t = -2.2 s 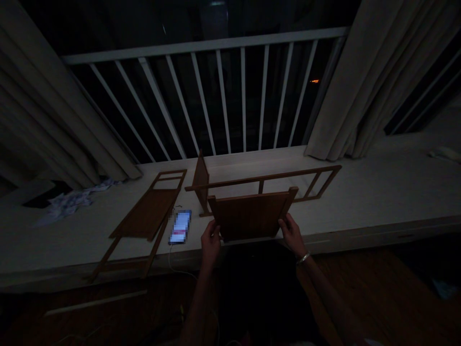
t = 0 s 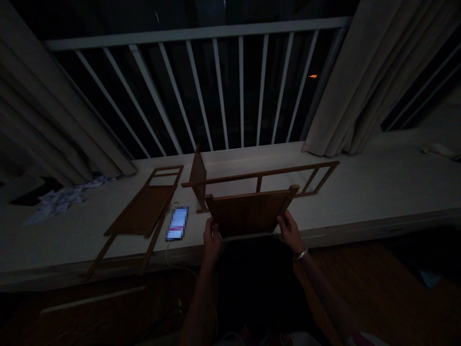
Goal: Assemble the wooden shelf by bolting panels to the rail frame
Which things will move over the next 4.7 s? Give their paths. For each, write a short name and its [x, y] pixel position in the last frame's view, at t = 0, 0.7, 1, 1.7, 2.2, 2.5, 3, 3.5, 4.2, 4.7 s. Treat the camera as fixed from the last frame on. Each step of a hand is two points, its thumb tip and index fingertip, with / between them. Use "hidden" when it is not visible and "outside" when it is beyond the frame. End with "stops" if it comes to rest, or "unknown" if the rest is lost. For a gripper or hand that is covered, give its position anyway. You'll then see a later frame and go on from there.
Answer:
wooden shelf panel: [249, 213] [249, 214] [249, 216] [249, 219] [250, 223] [245, 223] [248, 189] [296, 146] [279, 112] [259, 131]
wooden rail frame with attached panel: [259, 181] [259, 181] [259, 181] [259, 181] [259, 181] [259, 181] [259, 181] [259, 181] [261, 183] [263, 191]
left hand: [217, 223]/[218, 219] [217, 224]/[218, 220] [217, 226]/[219, 223] [217, 228]/[218, 225] [217, 230]/[217, 224] [215, 229]/[213, 223] [215, 201]/[213, 196] [237, 179]/[236, 174] [247, 179]/[242, 178] [248, 188]/[244, 188]
right hand: [279, 218]/[277, 213] [279, 219]/[277, 213] [280, 221]/[278, 214] [280, 223]/[279, 214] [279, 232]/[278, 230] [282, 235]/[279, 232] [300, 220]/[296, 213] [332, 140]/[326, 137] [296, 93]/[302, 98] [265, 117]/[270, 117]

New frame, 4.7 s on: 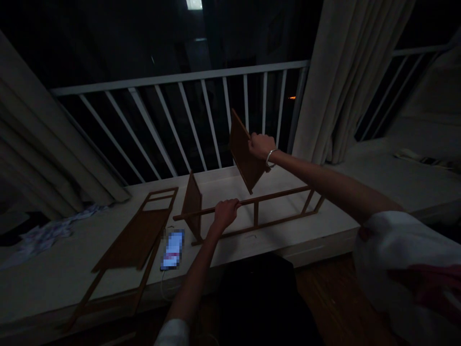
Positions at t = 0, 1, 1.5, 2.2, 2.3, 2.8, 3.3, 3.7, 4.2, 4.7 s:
wooden shelf panel: [246, 154] [243, 193] stops
left hand: [241, 205]/[238, 206] [240, 208]/[237, 207] [240, 208]/[237, 208] [241, 207]/[238, 208] [241, 207]/[238, 208] [240, 207]/[237, 208] [241, 207]/[238, 208] [242, 207]/[238, 209] [246, 184]/[242, 188] [250, 194]/[243, 197]
right hand: [249, 142]/[254, 141] [243, 182]/[245, 180] [243, 184]/[246, 182] [242, 184]/[245, 182] [242, 184]/[245, 181] [244, 184]/[246, 182] [241, 183]/[244, 182] [239, 183]/[243, 182] [242, 184]/[246, 183] [243, 182]/[246, 182]

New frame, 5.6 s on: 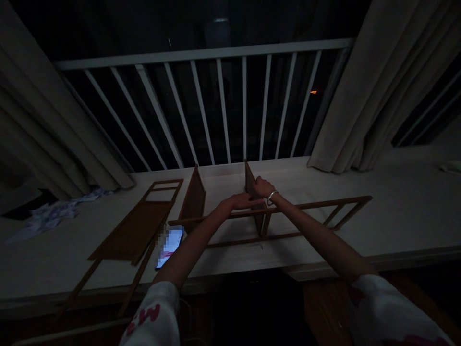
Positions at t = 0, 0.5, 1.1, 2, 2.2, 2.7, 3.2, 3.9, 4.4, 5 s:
left hand: [263, 202]/[252, 208] [262, 202]/[251, 209] [262, 202]/[251, 211] [262, 201]/[250, 211] [262, 201]/[250, 209] [261, 197]/[254, 200] [261, 196]/[251, 197] [246, 184]/[240, 186] [129, 184]/[135, 183] [151, 237]/[154, 234]

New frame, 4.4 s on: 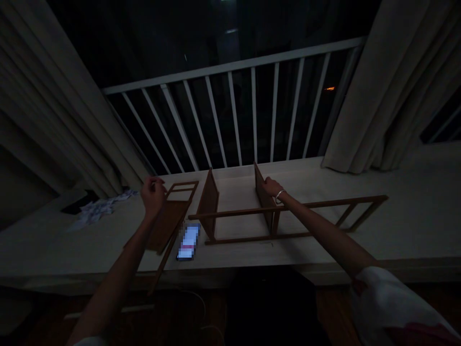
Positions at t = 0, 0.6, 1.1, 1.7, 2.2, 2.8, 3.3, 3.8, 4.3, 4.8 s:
left hand: [159, 183]/[163, 182] [173, 230]/[176, 228] [180, 233]/[182, 230] [183, 228]/[181, 228] [182, 230]/[179, 232] [190, 246]/[191, 244] [242, 249]/[244, 248] [271, 243]/[272, 243] [277, 244]/[279, 245] [274, 243]/[276, 242]

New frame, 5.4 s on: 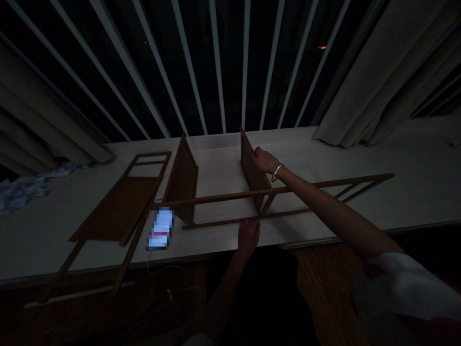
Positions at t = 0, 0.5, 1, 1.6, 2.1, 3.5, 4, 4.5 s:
left hand: [259, 227]/[261, 226] [260, 225]/[262, 224] [259, 224]/[261, 224] [260, 221]/[257, 216] stops

